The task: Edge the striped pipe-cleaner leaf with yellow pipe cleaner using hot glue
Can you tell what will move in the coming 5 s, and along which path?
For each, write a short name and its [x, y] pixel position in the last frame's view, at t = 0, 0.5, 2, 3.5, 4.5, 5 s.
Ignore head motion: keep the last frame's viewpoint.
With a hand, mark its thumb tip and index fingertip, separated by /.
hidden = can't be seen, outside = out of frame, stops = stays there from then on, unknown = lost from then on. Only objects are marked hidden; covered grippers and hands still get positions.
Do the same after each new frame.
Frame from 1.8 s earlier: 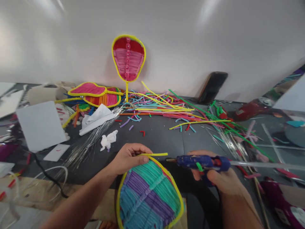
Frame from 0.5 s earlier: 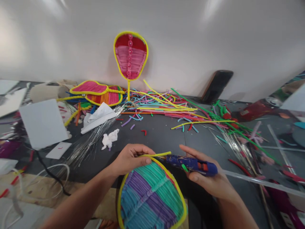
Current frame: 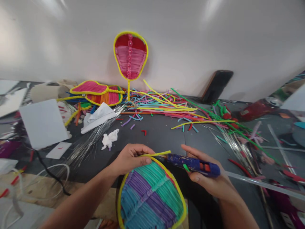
striped pipe-cleaner leaf with yellow edging: [151, 195] [151, 194] [154, 198] [147, 202] [147, 201] [145, 200]
blue hot glue gun: [196, 166] [200, 163] [196, 153] stops
left hand: [153, 161]/[155, 157] [154, 161]/[154, 157] [157, 168]/[158, 163] [157, 165]/[158, 158] [156, 168]/[159, 160] [154, 162]/[156, 163]
right hand: [188, 175]/[180, 147] [193, 171]/[185, 144] [170, 172]/[165, 171] [163, 169]/[159, 161] [163, 169]/[158, 168] [161, 172]/[158, 166]

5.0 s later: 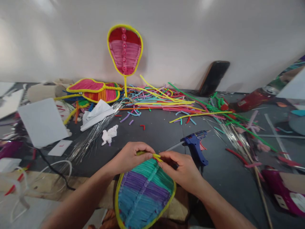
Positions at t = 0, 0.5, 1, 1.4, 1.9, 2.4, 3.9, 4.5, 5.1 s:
striped pipe-cleaner leaf with yellow edging: [145, 189] [144, 190] [144, 192] [144, 193] [143, 192] [143, 195] [143, 196] [143, 196] [152, 199]
small crumpled white tissue: [110, 135] [110, 135] [110, 135] [110, 135] [110, 135] [110, 135] [127, 141] [124, 135] [124, 135]
left hand: [152, 154]/[155, 155] [151, 154]/[154, 156] [151, 155]/[154, 157] [152, 150]/[155, 146] [146, 139]/[146, 129] [111, 123]/[113, 118] [126, 128]/[131, 123] [133, 171]/[136, 148] [143, 173]/[149, 150]
right hand: [160, 163]/[156, 158] [159, 165]/[154, 158] [159, 166]/[154, 158] [159, 162]/[154, 161] [158, 163]/[153, 161] [158, 164]/[154, 162] [159, 164]/[154, 161] [158, 165]/[154, 161] [168, 161]/[164, 156]

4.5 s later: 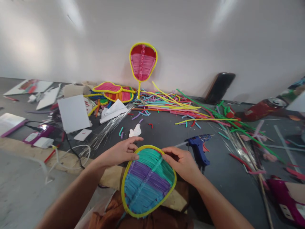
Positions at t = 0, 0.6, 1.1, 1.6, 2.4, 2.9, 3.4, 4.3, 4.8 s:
striped pipe-cleaner leaf with yellow edging: [148, 179] [156, 178] [154, 176] [151, 173] [150, 171] [150, 171] [149, 171] [150, 173] [152, 170]
blue hot glue gun: [197, 146] [197, 146] [197, 146] [196, 142] [196, 146] [186, 148] [187, 148] [205, 137] [203, 135]
left hand: [141, 157]/[144, 140] [151, 156]/[157, 141] [165, 145]/[165, 145] [159, 143]/[159, 142] [157, 144]/[157, 143] [157, 143]/[157, 143] [156, 143]/[157, 143] [156, 146]/[156, 145] [157, 147]/[157, 150]
right hand: [163, 155]/[159, 153] [172, 151]/[169, 147] [169, 148]/[165, 144] [194, 148]/[201, 136] [198, 151]/[193, 139] [184, 153]/[183, 143] [185, 153]/[185, 144] [210, 139]/[206, 131] [164, 164]/[162, 147]

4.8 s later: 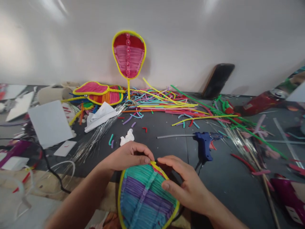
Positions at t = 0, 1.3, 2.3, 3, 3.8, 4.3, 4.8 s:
left hand: [152, 162]/[153, 163] [153, 162]/[153, 164] [155, 163]/[153, 168] [155, 162]/[153, 167] [154, 166]/[155, 161] [155, 165]/[158, 166] [156, 165]/[158, 166]
right hand: [162, 185]/[157, 162] [159, 183]/[155, 164] [159, 175]/[155, 167] [159, 177]/[157, 165] [159, 177]/[162, 181] [160, 173]/[158, 166] [159, 168]/[158, 168]

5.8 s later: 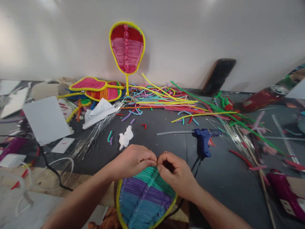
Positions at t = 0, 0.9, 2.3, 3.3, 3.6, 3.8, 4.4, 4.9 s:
striped pipe-cleaner leaf with yellow edging: [145, 194] [148, 195] [166, 168] [174, 147] [173, 146] [172, 146] [169, 142] [167, 152]
left hand: [155, 161]/[156, 167] [151, 173]/[158, 150] [169, 146]/[164, 129] [150, 174]/[154, 158] [150, 172]/[154, 156] [150, 172]/[152, 152] [143, 164]/[147, 151] [123, 168]/[137, 162]
right hand: [159, 166]/[159, 170] [160, 170]/[158, 149] [189, 146]/[183, 137] [202, 131]/[199, 126] [200, 131]/[198, 126] [200, 131]/[198, 126] [200, 136]/[200, 127] [198, 142]/[200, 135]

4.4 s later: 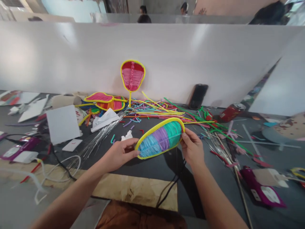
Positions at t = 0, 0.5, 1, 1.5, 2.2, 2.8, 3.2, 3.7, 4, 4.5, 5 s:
striped pipe-cleaner leaf with yellow edging: [161, 138] [158, 144] [150, 144] [147, 149] [146, 161] [143, 158] [142, 156] [141, 163] [143, 165] [143, 164] [145, 166]
left hand: [141, 153]/[144, 146] [126, 155]/[137, 152] [122, 154]/[133, 154] [124, 165]/[135, 165] [156, 142]/[159, 132] [156, 140]/[159, 137] [154, 136]/[154, 134] [155, 143]/[157, 141] [155, 145]/[157, 145] [156, 146]/[159, 143] [157, 149]/[163, 141]
right hand: [182, 134]/[183, 129] [180, 136]/[182, 132] [172, 139]/[172, 135] [168, 140]/[166, 136] [163, 146]/[164, 135] [166, 144]/[163, 135] [157, 159]/[159, 135] [161, 145]/[158, 143] [161, 147]/[157, 145] [161, 147]/[158, 145] [161, 148]/[162, 151]

